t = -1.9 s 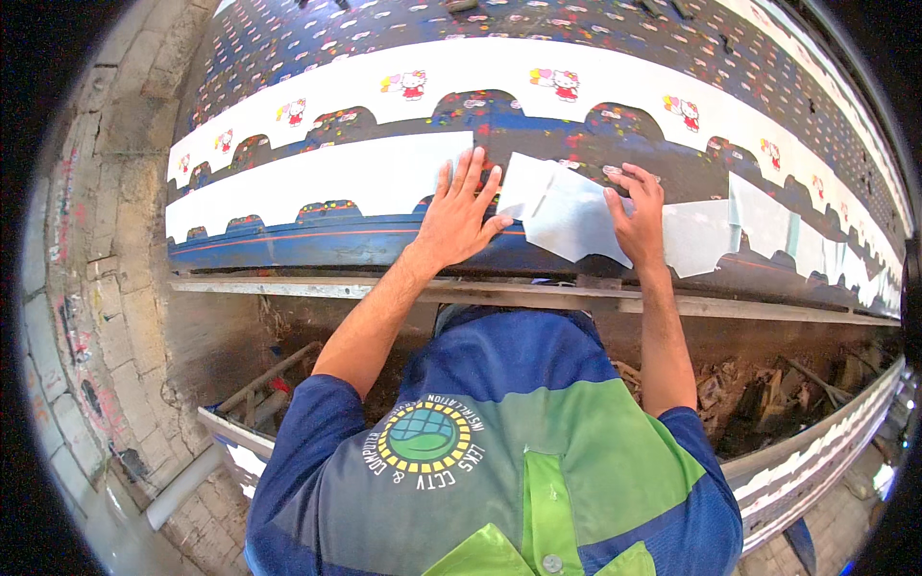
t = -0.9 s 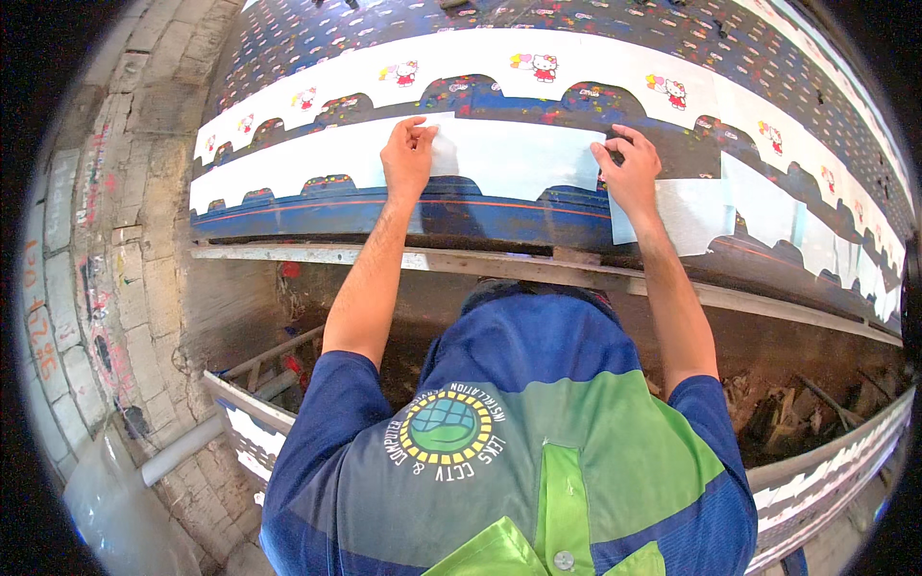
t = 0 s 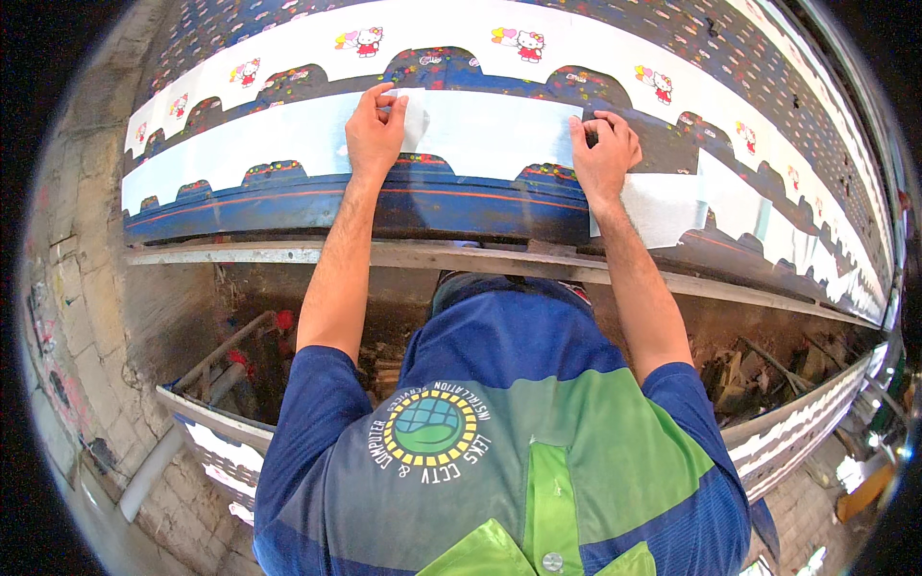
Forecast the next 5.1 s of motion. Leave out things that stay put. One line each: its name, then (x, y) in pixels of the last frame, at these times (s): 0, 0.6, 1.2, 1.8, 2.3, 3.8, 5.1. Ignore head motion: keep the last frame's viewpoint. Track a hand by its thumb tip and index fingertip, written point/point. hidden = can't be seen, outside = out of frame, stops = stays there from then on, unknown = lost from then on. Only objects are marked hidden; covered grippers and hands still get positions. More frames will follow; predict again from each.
pale blue scalloped fabric piece: (661, 207) (623, 202) (633, 204) (655, 210) (623, 179) (611, 156) (611, 156)
pale blue scalloped fabric piece: (730, 196) (730, 196) (730, 196) (730, 196) (730, 196) (707, 189) (714, 193)
left hand: (404, 99)/(388, 88) (562, 153)/(527, 108) (580, 195)/(576, 182) (618, 237)/(618, 230) (562, 137)/(547, 120) (667, 173)/(648, 133) (666, 154)/(653, 133)
right hand: (570, 124)/(582, 130) (673, 189)/(684, 166) (665, 189)/(677, 162) (668, 193)/(676, 165) (670, 172)/(673, 164) (739, 203)/(750, 188) (737, 194)/(739, 192)

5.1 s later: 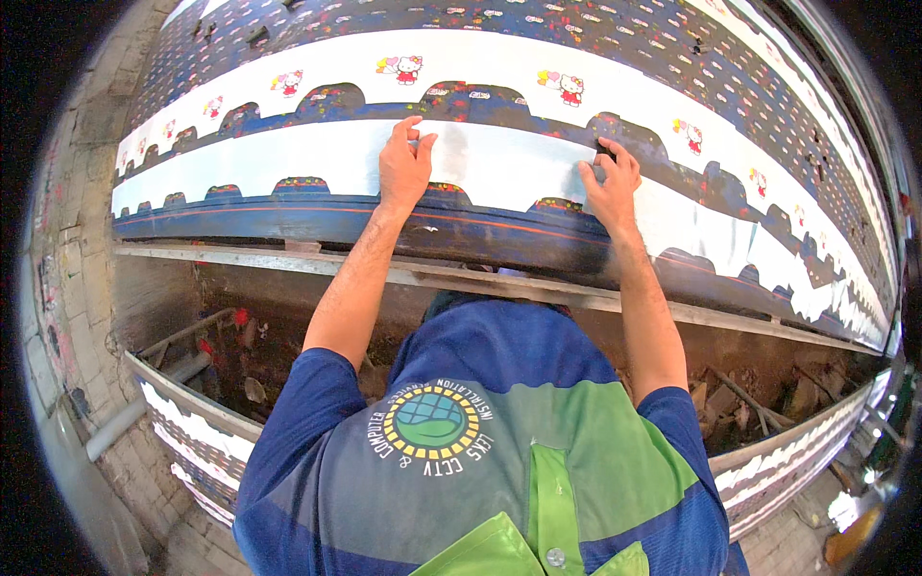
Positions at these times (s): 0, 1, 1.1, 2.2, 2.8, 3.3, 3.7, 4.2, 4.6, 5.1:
pale blue scalloped fabric piece: (667, 220) (667, 220) (667, 220) (644, 211) (651, 216) (670, 260) (652, 254) (619, 188) stops
left hand: (434, 136)/(417, 118) (532, 168)/(498, 129) (551, 172)/(519, 133) (560, 159)/(558, 150) (622, 209)/(622, 202) (663, 312)/(674, 292) (643, 267)/(650, 261) (571, 147)/(560, 141) (566, 151)/(555, 146) (593, 175)/(595, 144)
right hand: (581, 167)/(591, 166) (657, 198)/(664, 179) (667, 200)/(675, 183) (670, 211)/(680, 193) (649, 219)/(662, 186) (672, 219)/(677, 200) (678, 219)/(677, 209) (683, 196)/(687, 195) (680, 196)/(687, 199) (694, 200)/(692, 198)

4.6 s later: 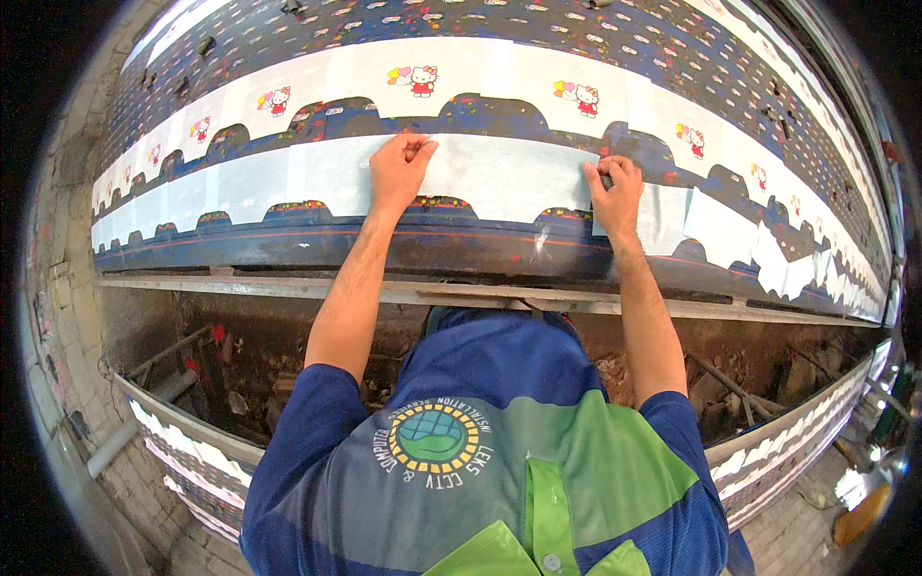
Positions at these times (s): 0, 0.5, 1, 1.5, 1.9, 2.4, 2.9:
pale blue scalloped fabric piece: (506, 177) (510, 177) (459, 170) stops
pale blue scalloped fabric piece: (657, 219) (657, 219) (639, 214) (677, 230) (640, 220) (624, 199) (627, 196)
left hand: (433, 144)/(426, 141) (459, 163)/(453, 130) (588, 211)/(585, 166) (644, 265)/(667, 255) (576, 185)/(560, 171) (562, 163)/(542, 150) (559, 152)/(537, 139)
right hand: (585, 168)/(596, 171) (598, 170)/(598, 168) (671, 205)/(677, 192) (679, 204)/(681, 182) (675, 203)/(678, 197) (676, 187)/(680, 192) (674, 185)/(679, 189)

